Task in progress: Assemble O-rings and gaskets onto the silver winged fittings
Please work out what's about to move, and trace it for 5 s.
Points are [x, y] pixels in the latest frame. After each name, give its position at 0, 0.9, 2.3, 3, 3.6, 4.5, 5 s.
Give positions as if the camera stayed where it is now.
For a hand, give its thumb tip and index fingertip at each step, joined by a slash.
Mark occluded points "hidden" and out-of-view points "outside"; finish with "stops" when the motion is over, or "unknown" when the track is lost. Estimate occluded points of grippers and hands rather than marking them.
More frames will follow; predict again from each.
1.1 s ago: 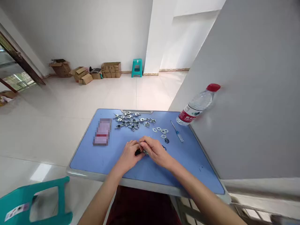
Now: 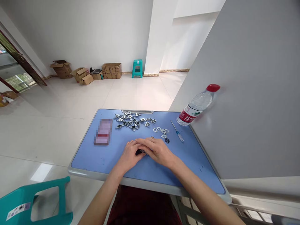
right hand: [142, 146]/[135, 141] [144, 144]/[137, 142] [143, 145]/[137, 142] [141, 145]/[138, 147] [157, 131]/[153, 133] [156, 130]/[152, 133] [155, 135]/[151, 134]

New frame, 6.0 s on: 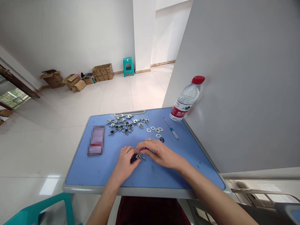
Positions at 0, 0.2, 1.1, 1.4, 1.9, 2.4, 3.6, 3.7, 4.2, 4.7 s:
right hand: [142, 150]/[136, 153] [142, 152]/[133, 155] [143, 148]/[137, 150] [140, 148]/[140, 150] [143, 147]/[137, 149] [143, 150]/[133, 144] [142, 147]/[142, 150] [142, 148]/[142, 150] [143, 148]/[134, 144] [140, 147]/[141, 151]

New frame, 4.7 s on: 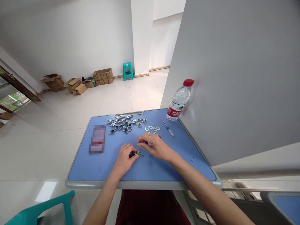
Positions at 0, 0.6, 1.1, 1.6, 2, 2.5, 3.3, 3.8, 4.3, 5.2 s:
right hand: [138, 143]/[139, 146] [133, 146]/[128, 145] [135, 141]/[130, 138] [141, 141]/[138, 140] [141, 142]/[140, 141] [139, 142]/[141, 141] [137, 144]/[135, 145] [137, 144]/[136, 144] [137, 145]/[135, 146] [135, 145]/[128, 144]

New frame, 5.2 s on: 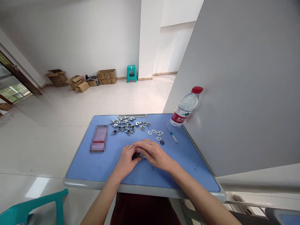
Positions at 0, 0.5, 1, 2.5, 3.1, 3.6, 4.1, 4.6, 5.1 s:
right hand: [139, 148]/[132, 146] [137, 147]/[134, 148] [139, 146]/[132, 147] [138, 153]/[132, 157] [139, 147]/[136, 150] [139, 147]/[136, 148] [138, 147]/[136, 148] [140, 147]/[132, 143] [141, 146]/[134, 147]

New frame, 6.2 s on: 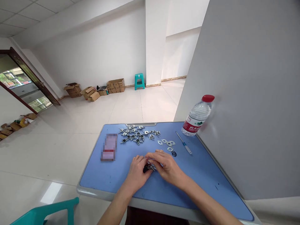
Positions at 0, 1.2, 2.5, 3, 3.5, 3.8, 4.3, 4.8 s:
silver winged fitting with black core: [149, 166] [149, 167] [149, 168] [149, 168] [148, 167] [146, 162] [130, 141] [140, 140]
thin metal hex key: hidden [154, 161] [152, 164] [152, 162] [156, 150] [157, 148] [159, 146] [160, 146]
left hand: [149, 168]/[152, 164] [148, 169]/[151, 168] [149, 169]/[150, 168] [149, 170]/[150, 168] [148, 168]/[149, 167] [144, 164]/[147, 162] [131, 143]/[133, 141] [139, 143]/[141, 142]
right hand: [151, 158]/[144, 159] [155, 155]/[152, 157] [154, 157]/[152, 160] [153, 156]/[153, 158] [157, 148]/[158, 146] [158, 145]/[158, 145] [161, 144]/[160, 144] [163, 143]/[162, 143]

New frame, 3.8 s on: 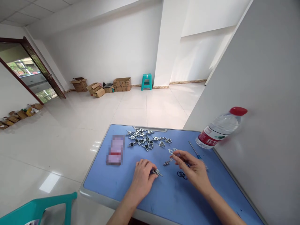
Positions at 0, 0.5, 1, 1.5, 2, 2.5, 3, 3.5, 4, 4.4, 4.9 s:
silver winged fitting with black core: [156, 172] [140, 146] [150, 146] [158, 154] stops
thin metal hex key: [172, 159] [175, 158] [177, 157] [178, 157] [178, 158] [177, 158] [177, 157] [178, 159] [185, 166] [191, 156] [193, 161]
silver winged fitting with black core: [131, 144] hidden hidden hidden [138, 141] [133, 143] [138, 152] [160, 179] [160, 177] stops
left hand: [154, 173]/[157, 172] [141, 148]/[142, 146] [149, 149]/[151, 148] [142, 143]/[142, 141] [140, 141]/[140, 139] [135, 144]/[138, 142] [140, 153]/[141, 152] [159, 181]/[164, 177] [158, 180]/[162, 175] stops
right hand: [174, 157]/[173, 155] [178, 156]/[176, 155] [181, 155]/[178, 154] [181, 156]/[178, 155] [181, 156]/[178, 155] [181, 156]/[178, 154] [182, 155]/[178, 153] [183, 155]/[179, 153] [186, 153]/[180, 151] [192, 154]/[187, 154] [193, 163]/[190, 164]

